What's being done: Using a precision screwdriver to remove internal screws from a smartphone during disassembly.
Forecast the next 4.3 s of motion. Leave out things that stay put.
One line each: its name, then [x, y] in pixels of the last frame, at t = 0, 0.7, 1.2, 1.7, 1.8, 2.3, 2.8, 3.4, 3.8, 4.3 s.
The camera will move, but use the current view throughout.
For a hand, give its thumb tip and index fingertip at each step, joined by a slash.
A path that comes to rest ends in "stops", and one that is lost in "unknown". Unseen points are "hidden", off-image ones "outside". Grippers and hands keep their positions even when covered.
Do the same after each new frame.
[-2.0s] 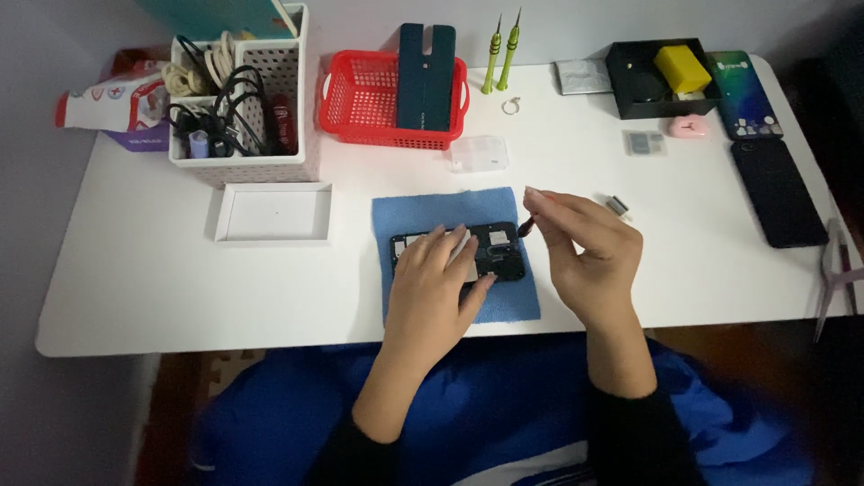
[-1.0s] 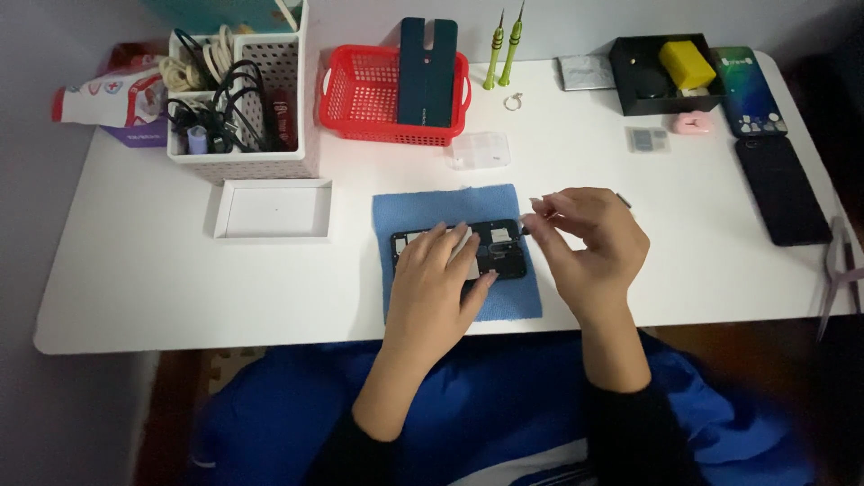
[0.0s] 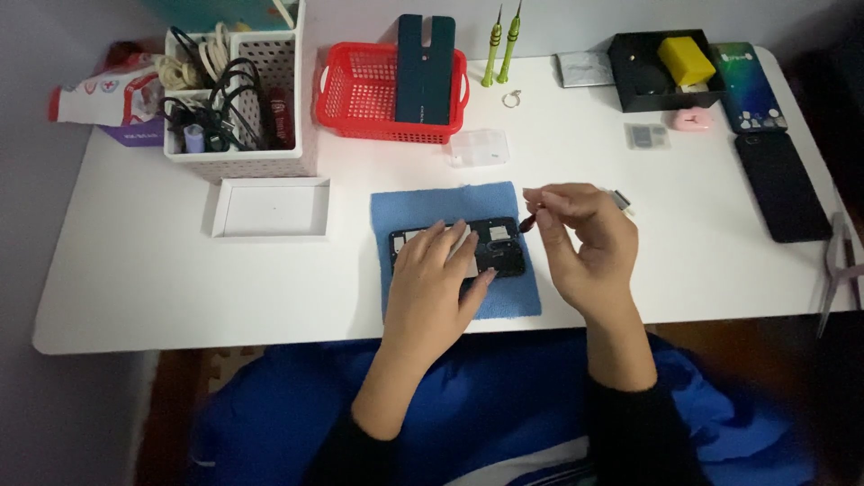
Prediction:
red precision screwdriver: [535, 217] [535, 214] [534, 209] [536, 209] [536, 219] [540, 213] [531, 217] [539, 214] [553, 207] [589, 199]
left hand: [492, 273]/[476, 236] [493, 272]/[477, 236] [493, 274]/[477, 236] [493, 272]/[477, 236] [493, 273]/[477, 235] [493, 274]/[477, 235] [493, 273]/[477, 235] [492, 274]/[477, 236] [493, 273]/[477, 236] [501, 244]/[501, 235]
right hand: [539, 211]/[544, 205] [530, 211]/[542, 201] [518, 214]/[537, 188] [525, 212]/[540, 198] [536, 210]/[558, 202] [532, 212]/[549, 200] [547, 208]/[532, 204] [538, 209]/[547, 208] [570, 190]/[594, 190] [614, 175]/[645, 170]

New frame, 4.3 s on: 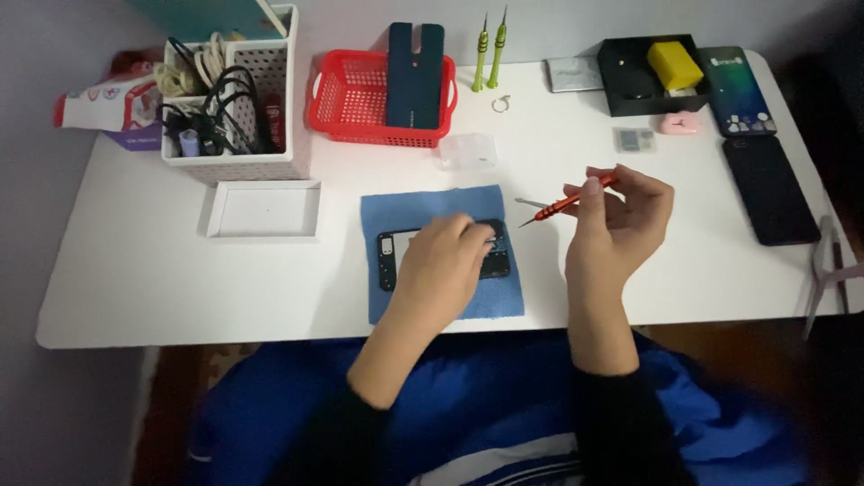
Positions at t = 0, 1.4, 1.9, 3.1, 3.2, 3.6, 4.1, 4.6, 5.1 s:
red precision screwdriver: [570, 201] [570, 203] [567, 204] [566, 203] [565, 204] [537, 230] [520, 252] stops
small silver cylindrical magnet: [608, 202] [608, 202] [608, 202] [608, 202] [608, 202] [608, 202] [608, 202] [611, 203] [508, 237]
left hand: [486, 245]/[487, 237] [484, 233]/[496, 219] [488, 234]/[500, 227] [485, 239]/[497, 228] [484, 237]/[498, 227] [511, 257]/[499, 218] [489, 285]/[471, 229] stops
right hand: [594, 177]/[623, 173] [586, 179]/[606, 170] [580, 179]/[601, 169] [579, 178]/[597, 169] [576, 179]/[593, 170] [536, 203]/[546, 182] [514, 226]/[515, 200] [614, 215]/[621, 206] [521, 246]/[513, 231]

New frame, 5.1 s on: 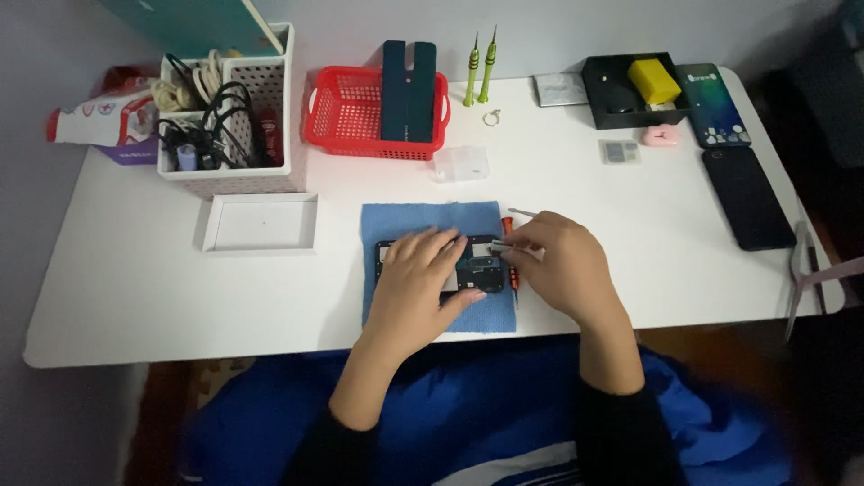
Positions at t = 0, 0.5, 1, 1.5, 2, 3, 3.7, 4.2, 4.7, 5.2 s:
red precision screwdriver: [512, 259] [512, 259] [512, 259] [512, 259] [519, 256] [525, 209] [517, 213] [509, 221] [527, 213] [525, 213]
small silver cylindrical magnet: [502, 246] [500, 250] [512, 241] [559, 245] hidden hidden hidden hidden hidden hidden
right hand: [515, 255]/[506, 240] [515, 259]/[507, 242] [522, 248]/[517, 232] [565, 256]/[563, 233] [518, 272]/[533, 276] [506, 234]/[500, 226] [503, 238]/[498, 230] [510, 230]/[506, 217] [528, 215]/[528, 205] [519, 220]/[521, 204]

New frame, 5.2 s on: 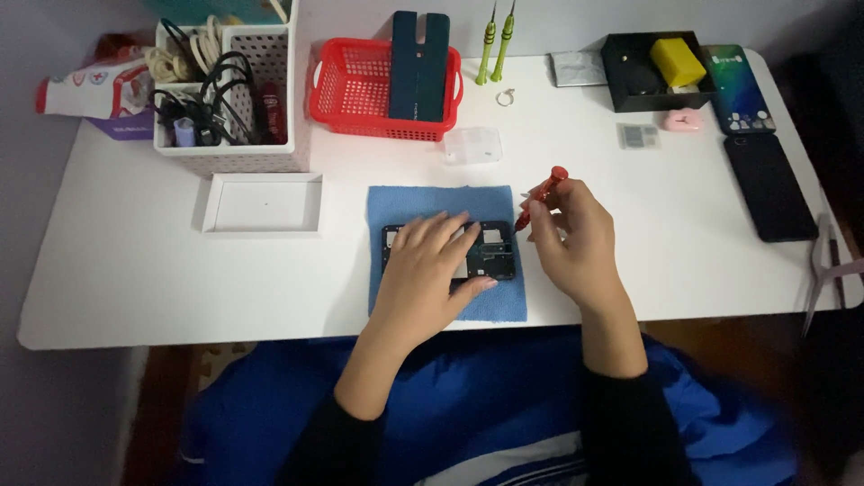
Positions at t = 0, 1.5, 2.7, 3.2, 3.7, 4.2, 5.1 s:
red precision screwdriver: [539, 200] [540, 219] [538, 218] [562, 204] [534, 230] [524, 217] [524, 217]
small silver cylindrical magnet: hidden hidden [571, 235] [573, 231] [575, 228] [576, 225] [494, 254]
thin metal pry tool: [527, 194] [527, 194] [527, 194] [527, 194] [527, 194] [527, 194] [475, 260]
left hand: [490, 279]/[477, 227] [489, 280]/[475, 226] [489, 279]/[477, 227] [491, 279]/[477, 226] [489, 280]/[476, 225] [489, 280]/[476, 225] [474, 269]/[478, 244]
right hand: [531, 207]/[535, 190] [538, 214]/[543, 176] [532, 212]/[537, 165] [564, 209]/[568, 188] [546, 246]/[539, 228] [571, 231]/[576, 215] [512, 251]/[498, 244]

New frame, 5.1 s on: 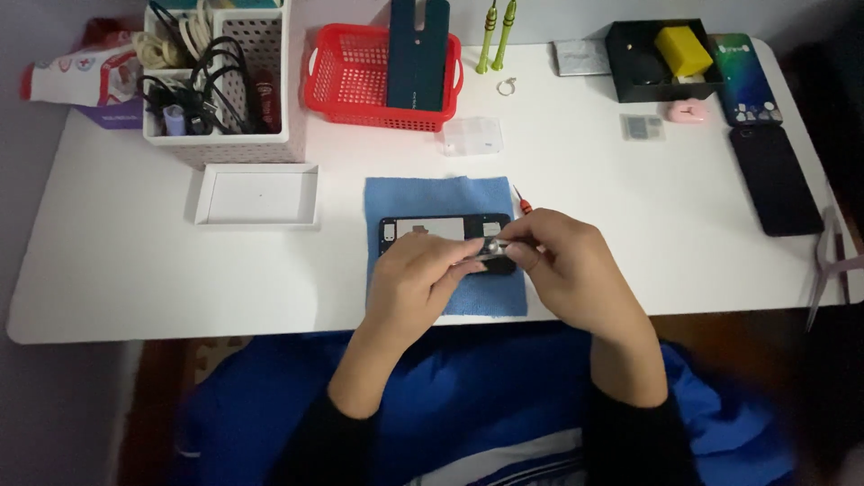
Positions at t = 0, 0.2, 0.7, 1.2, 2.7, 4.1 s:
small silver cylindrical magnet: [497, 248] [530, 214] [511, 226] [497, 229] [613, 190] [608, 187]
thin metal pry tool: [478, 255] [480, 248] [365, 205] [363, 213] [363, 213] hidden
left hand: [476, 264]/[480, 239] [471, 261]/[475, 251] [358, 220]/[362, 211] [433, 244]/[434, 239] [450, 157]/[451, 158] [443, 160]/[443, 161]
right hand: [515, 246]/[501, 238] [541, 219]/[531, 214] [524, 222]/[517, 215] [506, 223]/[502, 224] [624, 194]/[625, 189] [614, 194]/[614, 187]

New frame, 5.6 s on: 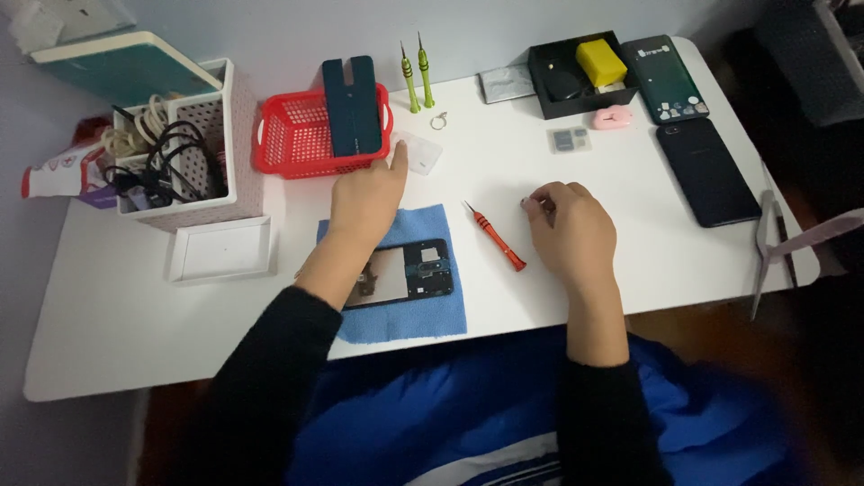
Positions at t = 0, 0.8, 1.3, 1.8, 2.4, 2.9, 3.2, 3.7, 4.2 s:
red precision screwdriver: [498, 239] [498, 239] [498, 239] [498, 239] [498, 239] [498, 239] [490, 236] [481, 220] [488, 231]
small clear plastic box: [417, 154] [420, 185] [416, 199] [417, 198] stops
left hand: [375, 184]/[398, 147] [387, 197]/[394, 192] [392, 187]/[403, 190] [385, 188]/[404, 186] [375, 178]/[382, 163] [379, 220]/[382, 182] [412, 289]/[395, 252] stops
right hand: [535, 207]/[536, 200] [535, 209]/[536, 203] [533, 209]/[535, 202] [534, 209]/[535, 202] [531, 209]/[535, 202] [525, 219]/[535, 200] [506, 252]/[508, 249] [486, 203]/[482, 209] [487, 206]/[483, 222]

